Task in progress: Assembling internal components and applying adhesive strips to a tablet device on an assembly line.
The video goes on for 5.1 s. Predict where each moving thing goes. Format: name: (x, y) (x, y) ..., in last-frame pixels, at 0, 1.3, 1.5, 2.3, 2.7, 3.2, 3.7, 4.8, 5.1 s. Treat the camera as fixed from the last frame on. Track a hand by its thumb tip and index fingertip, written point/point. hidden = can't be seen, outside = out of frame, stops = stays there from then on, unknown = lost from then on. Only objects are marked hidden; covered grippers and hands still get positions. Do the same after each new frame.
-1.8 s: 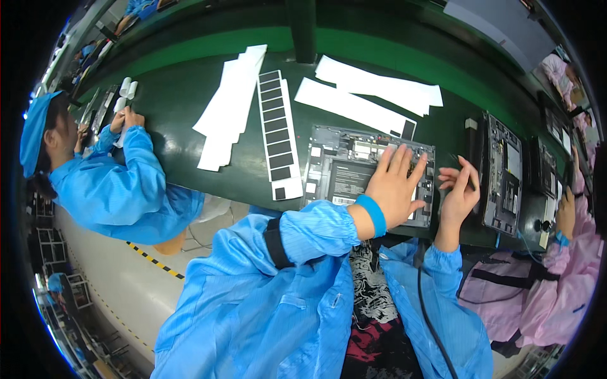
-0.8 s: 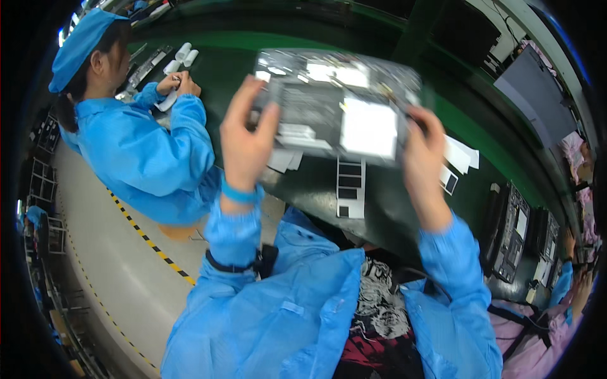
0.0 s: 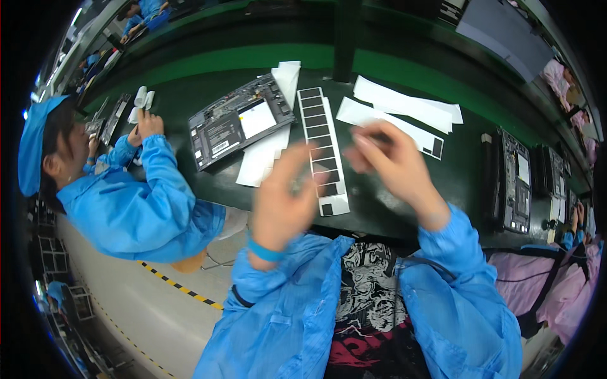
open tablet with exposed battery: (515, 181) (525, 183) (487, 177) (405, 192) (404, 194) stops
black tweezers: hidden hidden hidden hidden (466, 143) (448, 142) (448, 144) (450, 167) (445, 168)
small black adhesive piece: hidden hidden hidden hidden (414, 147) (414, 147) (416, 145) (410, 160) (408, 163)
left hand: (315, 173)/(306, 152) (504, 195)/(493, 161) (451, 160)/(447, 132) (380, 154)/(383, 140) (418, 166)/(413, 143) (423, 180)/(417, 151) unknown
right hand: (364, 139)/(356, 132) (536, 223)/(542, 221) (515, 233)/(525, 233) (458, 214)/(463, 203) (468, 136)/(451, 141) (443, 137)/(441, 142) (445, 137)/(440, 138) (447, 161)/(441, 158) (440, 161)/(435, 159)

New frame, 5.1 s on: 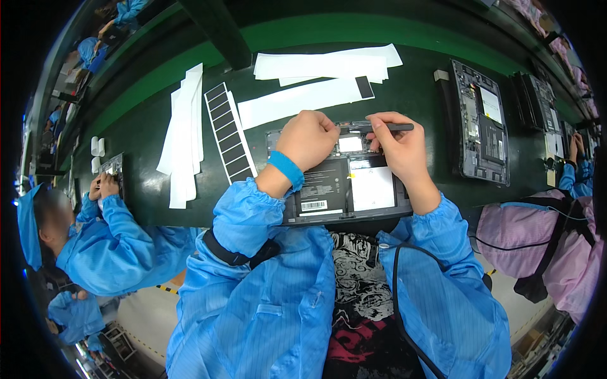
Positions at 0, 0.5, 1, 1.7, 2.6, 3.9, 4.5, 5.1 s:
black tweezers: (383, 128) (382, 128) (382, 127) (381, 123) (411, 126) (376, 120) (384, 117) (382, 110)
left hand: (336, 130)/(328, 133) (335, 130)/(327, 134) (342, 129)/(326, 134) (339, 127)/(313, 122) (261, 151)/(254, 144) (238, 186)/(231, 170) unknown
right hand: (373, 122)/(368, 120) (371, 123)/(366, 122) (371, 122)/(367, 122) (370, 118)/(366, 121) (413, 114)/(400, 119) (366, 125)/(367, 123) (372, 116)/(370, 119) (368, 118)/(370, 119)

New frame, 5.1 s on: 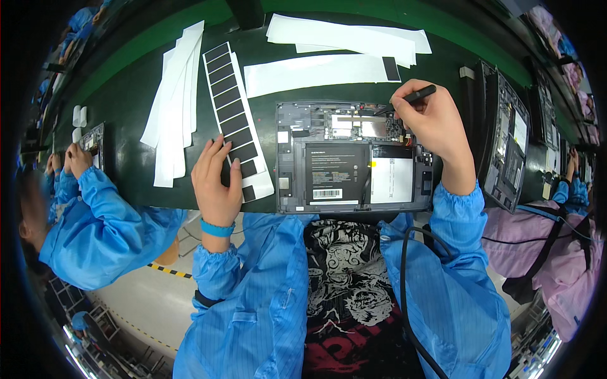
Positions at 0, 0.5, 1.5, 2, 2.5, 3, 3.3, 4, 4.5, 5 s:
black tweezers: (412, 98) (440, 128) (288, 153) (283, 163) (407, 134) (380, 111) (384, 113) (384, 112) (384, 107) (384, 105)
small black adhesive piece: hidden hidden (245, 171) (240, 173) (345, 127) (324, 119) stops
left hand: (234, 162)/(229, 144) (232, 166)/(226, 143) (254, 171)/(247, 149) (255, 163)/(246, 146) (254, 167)/(246, 147) (293, 155)/(286, 131) (293, 156)/(286, 131) (296, 162)/(292, 133) stops
right hand: (396, 103)/(396, 104) (450, 119)/(431, 119) (276, 155)/(273, 146) (273, 157)/(262, 144) (406, 123)/(397, 121) (377, 103)/(367, 105) (381, 105)/(372, 106) (381, 103)/(373, 104) (384, 101)/(375, 101) (383, 98)/(375, 101)

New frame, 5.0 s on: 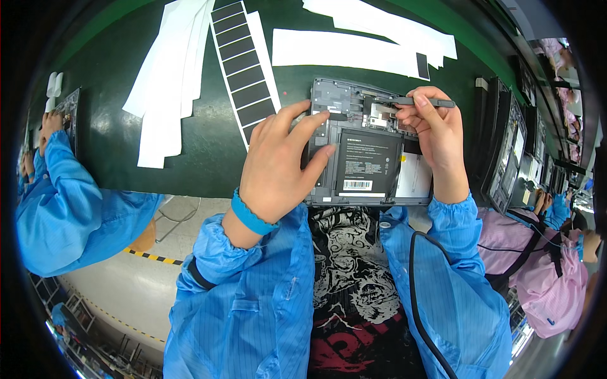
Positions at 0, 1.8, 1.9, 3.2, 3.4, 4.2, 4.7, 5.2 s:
black tweezers: (418, 101) (418, 104) (418, 104) (466, 155) (397, 145) (303, 133) (324, 146) (485, 142)
small black adhesive piece: hidden hidden hidden hidden hidden (268, 149) (265, 151) (449, 119)
left hand: (323, 149)/(323, 113) (343, 146)/(346, 108) (349, 146)/(352, 109) (264, 166)/(261, 129) (264, 159)/(259, 126) (262, 151)/(264, 122) (263, 144)/(266, 120) (367, 157)/(365, 131)
right hand: (419, 95)/(409, 95) (415, 97)/(408, 95) (414, 97)/(407, 95) (480, 153)/(467, 149) (385, 134)/(377, 136) (288, 132)/(290, 124) (309, 140)/(299, 124) (488, 141)/(488, 134)

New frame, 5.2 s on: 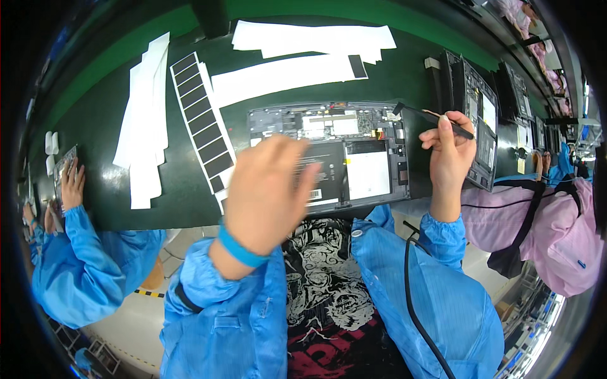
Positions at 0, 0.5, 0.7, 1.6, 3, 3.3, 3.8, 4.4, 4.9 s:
open tablet with exposed battery: (330, 158) (330, 158) (330, 158) (330, 158) (330, 158) (330, 158) (334, 154) (284, 135) (137, 119)
black tweezers: (441, 120) (409, 112) (404, 114) (403, 113) (407, 113) (407, 114) (430, 124) hidden hidden
small black adhesive piece: (397, 109) (372, 120) (367, 125) (367, 128) (369, 121) hidden hidden hidden hidden
left hand: (309, 167)/(302, 144) (380, 162)/(380, 131) (381, 169)/(386, 138) unknown
right hand: (443, 118)/(444, 111) (415, 103)/(414, 99) (408, 105)/(408, 100) (405, 106)/(409, 104) (408, 107)/(412, 106) (406, 108)/(411, 107) (427, 123)/(422, 109) (400, 131)/(393, 120) (170, 93)/(162, 83)

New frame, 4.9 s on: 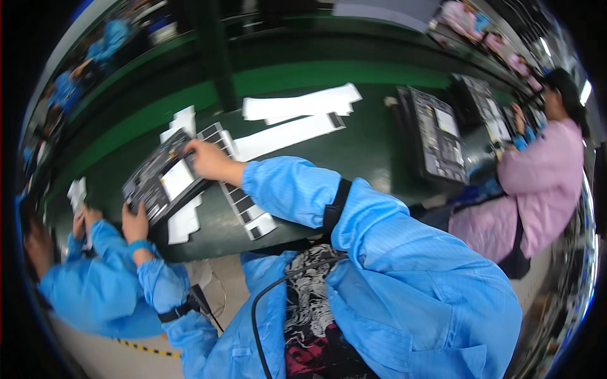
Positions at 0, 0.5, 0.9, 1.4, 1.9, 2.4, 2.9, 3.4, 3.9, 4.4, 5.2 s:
open tablet with exposed battery: (166, 178) (98, 224) stops
open tablet with exposed battery: (437, 135) (437, 135) (431, 136) (442, 130) (337, 143) (334, 171) (332, 179) (314, 181) stops
black tweezers: hidden hidden hidden hidden (460, 163) (426, 165) (387, 168) (342, 173) (259, 194) (260, 196) (349, 143)
small black adhesive piece: hidden hidden hidden hidden hidden hidden hidden hidden (244, 218) (246, 218) (318, 161)
left hand: (139, 202)/(124, 202) (402, 173)/(388, 152) (420, 168)/(403, 156) (431, 155)/(415, 142) (262, 161)/(287, 149) (293, 177)/(268, 171) (326, 226)/(289, 190) (245, 223)/(238, 209) (247, 222)/(242, 210) (249, 222)/(241, 207) (243, 215)/(238, 203)
right hand: (196, 156)/(189, 148) (473, 138)/(468, 136) (458, 159)/(458, 153) (464, 165)/(465, 161) (445, 166)/(448, 157) (396, 163)/(393, 155) (392, 161)/(392, 155) (350, 157)/(334, 168) (247, 199)/(257, 197) (250, 198)/(252, 195) (341, 137)/(337, 140)

